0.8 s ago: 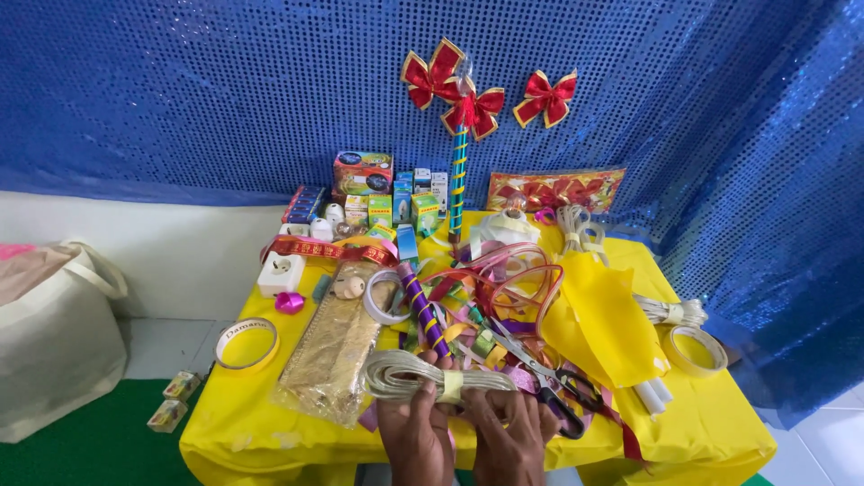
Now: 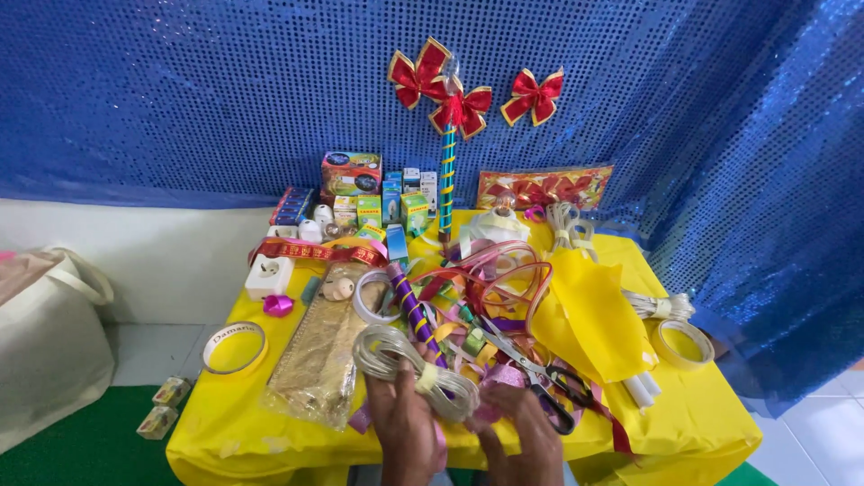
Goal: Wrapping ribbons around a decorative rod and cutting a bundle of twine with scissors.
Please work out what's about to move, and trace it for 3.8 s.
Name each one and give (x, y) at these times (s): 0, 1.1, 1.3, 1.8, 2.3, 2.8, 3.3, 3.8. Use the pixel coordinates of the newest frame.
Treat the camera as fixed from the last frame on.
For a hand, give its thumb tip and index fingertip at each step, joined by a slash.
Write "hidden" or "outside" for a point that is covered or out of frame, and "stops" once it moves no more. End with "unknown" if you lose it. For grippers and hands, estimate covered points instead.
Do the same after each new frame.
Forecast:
coiled silvery twine bundle with tape band: (419, 374) (427, 389) (432, 393) (463, 368) (457, 368) (481, 375) (447, 354) (445, 357)
black-handled scissors: (537, 374) (543, 369) (564, 351) (543, 356) (542, 352) (531, 366) (563, 363) (517, 436)
left hand: (405, 365)/(393, 338) (414, 368)/(411, 345) (415, 368)/(420, 353) (448, 338)/(449, 309) (441, 338)/(449, 312) (473, 343)/(483, 320) (435, 318)/(428, 299) (430, 316)/(435, 305)
right hand: (467, 419)/(480, 396) (557, 401)/(559, 382) (578, 377)/(568, 366) (561, 386)/(548, 374) (558, 384)/(550, 377) (540, 398)/(534, 387) (575, 412)/(548, 364) (528, 485)/(512, 477)

